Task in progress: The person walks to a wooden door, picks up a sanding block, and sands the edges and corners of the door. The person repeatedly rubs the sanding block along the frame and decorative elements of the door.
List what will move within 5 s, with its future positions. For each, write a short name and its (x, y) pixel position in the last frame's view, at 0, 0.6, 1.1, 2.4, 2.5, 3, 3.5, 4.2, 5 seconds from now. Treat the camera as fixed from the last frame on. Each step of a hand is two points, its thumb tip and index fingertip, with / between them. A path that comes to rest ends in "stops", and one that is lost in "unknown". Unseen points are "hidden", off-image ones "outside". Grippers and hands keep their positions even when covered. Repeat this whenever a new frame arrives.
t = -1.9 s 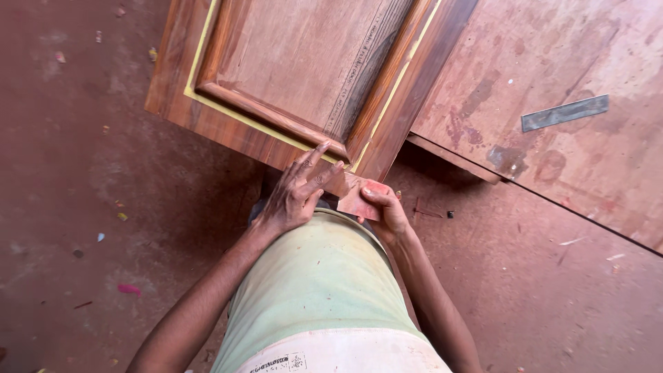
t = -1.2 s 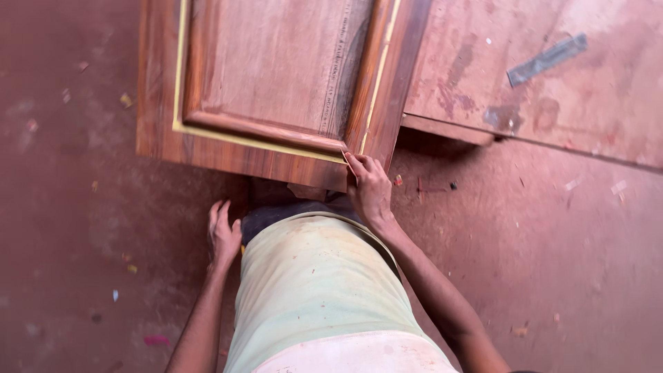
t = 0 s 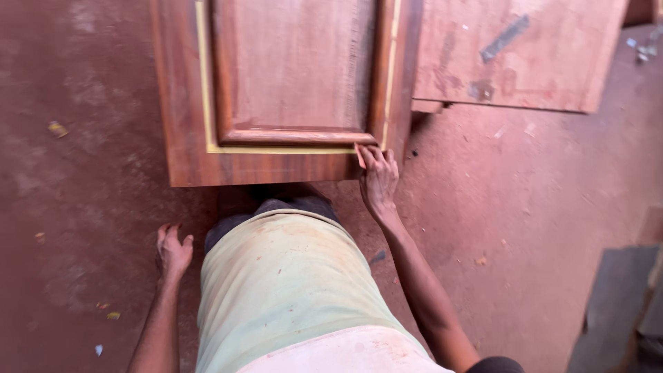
small red sanding card with brown filler: (360, 156) (272, 164) (135, 132) outside outside outside outside outside outside
left hand: (191, 236)/(179, 222) (144, 185)/(123, 154) outside outside outside outside outside outside outside
right hand: (371, 164)/(362, 146) (271, 159)/(267, 159) (134, 125)/(136, 132) outside outside outside outside outside outside

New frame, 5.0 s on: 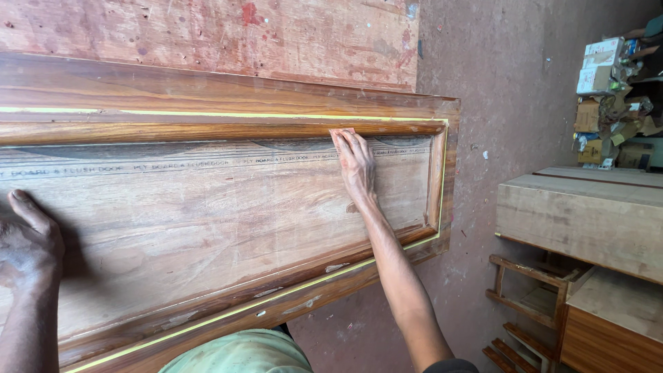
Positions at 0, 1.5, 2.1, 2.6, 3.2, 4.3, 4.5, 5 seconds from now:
small red sanding card with brown filler: (341, 138) (318, 147) (264, 140) (278, 134) (135, 145) (191, 141) (171, 138) (153, 136)
left hand: (24, 200)/(31, 228) (15, 200)/outside (20, 206)/outside (23, 205)/outside (19, 194)/outside (18, 196)/outside (18, 195)/outside (21, 193)/outside
right hand: (343, 151)/(339, 135) (330, 161)/(316, 145) (271, 160)/(254, 135) (286, 147)/(276, 132) (150, 166)/(124, 137) (196, 147)/(184, 131) (183, 155)/(167, 137) (158, 144)/(148, 133)

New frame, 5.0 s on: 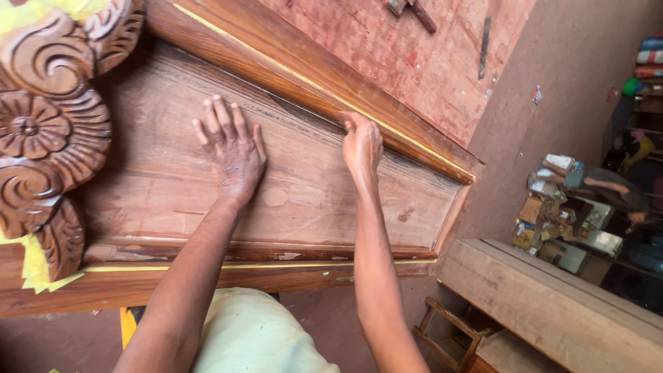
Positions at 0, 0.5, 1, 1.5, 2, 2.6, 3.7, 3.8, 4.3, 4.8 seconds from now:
small red sanding card with brown filler: (346, 120) (276, 97) (302, 96) (268, 88) (281, 93) (250, 83) (177, 29) (171, 28) (200, 36) (282, 86)
right hand: (349, 127)/(341, 116) (279, 112)/(275, 83) (306, 104)/(303, 91) (275, 96)/(268, 78) (290, 110)/(280, 90) (253, 94)/(244, 71) (200, 34)/(159, 14) (183, 31)/(154, 14) (193, 36)/(175, 20) (279, 86)/(268, 75)

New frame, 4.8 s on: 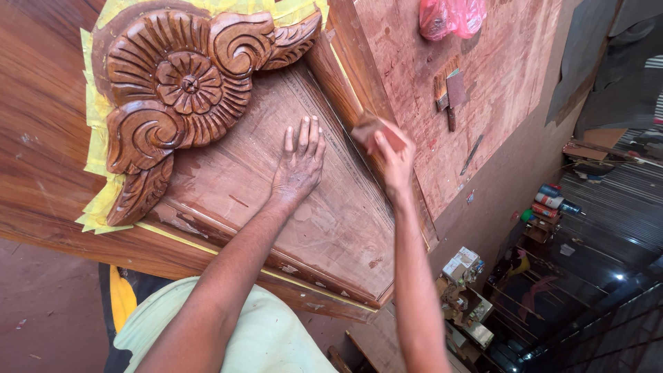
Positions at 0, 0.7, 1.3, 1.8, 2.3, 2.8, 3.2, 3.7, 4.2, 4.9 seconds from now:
small red sanding card with brown filler: (377, 135) (342, 233) (310, 261) (281, 259) (214, 311) (218, 325) (235, 333) (243, 330) (308, 282) (375, 265)
left hand: (319, 156)/(317, 128) (299, 176)/(309, 164) (274, 315)/(276, 304) (203, 315)/(205, 303) (140, 329)/(160, 304) (164, 343)/(185, 341) (190, 365)/(221, 358) (198, 347)/(234, 346) (253, 277)/(278, 257) (365, 171)/(355, 149)
right hand: (376, 134)/(369, 122) (348, 230)/(344, 221) (314, 256)/(311, 259) (282, 261)/(276, 248) (216, 305)/(200, 294) (220, 317)/(204, 308) (239, 324)/(226, 322) (246, 318)/(231, 317) (317, 279)/(317, 272) (381, 264)/(379, 256)

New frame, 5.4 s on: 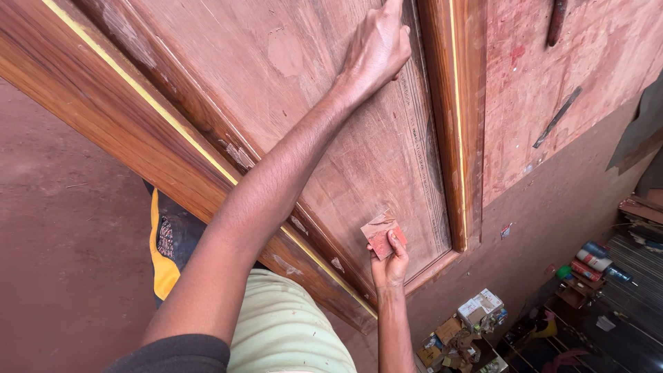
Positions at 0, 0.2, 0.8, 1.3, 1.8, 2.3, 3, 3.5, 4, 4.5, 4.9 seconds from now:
small red sanding card with brown filler: (383, 236) (379, 235) (403, 232) (410, 241) (403, 241) (391, 241) (389, 244) (403, 247) (424, 247) (427, 252) (411, 250)
left hand: (401, 23)/outside (404, 47)/outside (382, 158)/(415, 161) (364, 214)/(405, 231) (402, 35)/(410, 30) (417, 71)/(413, 11) (425, 48)/(424, 4) (419, 124)/(431, 105) (379, 213)/(426, 227) (403, 135)/(406, 79) (426, 97)/(415, 29)
right hand: (393, 234)/(389, 224) (389, 234)/(386, 225) (413, 230)/(410, 220) (423, 237)/(421, 223) (413, 238)/(412, 226) (401, 237)/(402, 228) (399, 240)/(398, 230) (413, 243)/(411, 231) (434, 243)/(432, 231) (436, 250)/(436, 238) (421, 249)/(421, 239)

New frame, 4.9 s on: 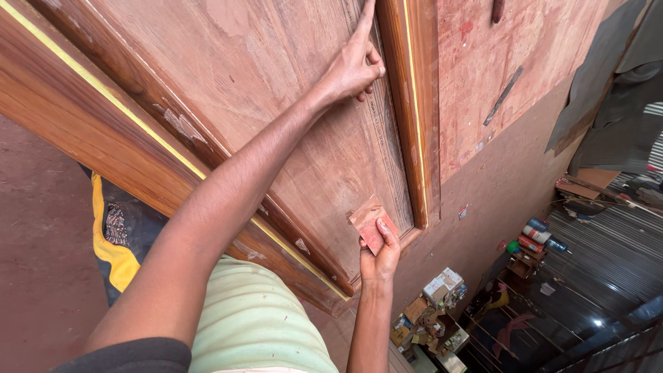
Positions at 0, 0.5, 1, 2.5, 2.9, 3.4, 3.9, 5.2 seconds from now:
small red sanding card with brown filler: (373, 225) (371, 224) (363, 227) (398, 229) (388, 229) (384, 227) (380, 229) (366, 238)
left hand: (379, 66)/outside (380, 81)/(370, 27) (382, 82)/(382, 28) (361, 108)/(370, 73) (372, 95)/(374, 44) (369, 76)/(370, 31) (368, 75)/(374, 30) (367, 163)/(394, 130)
right hand: (382, 223)/(382, 213) (379, 222)/(380, 212) (372, 227)/(373, 218) (407, 228)/(408, 218) (397, 225)/(397, 216) (393, 226)/(393, 217) (390, 227)/(390, 218) (374, 237)/(375, 230)

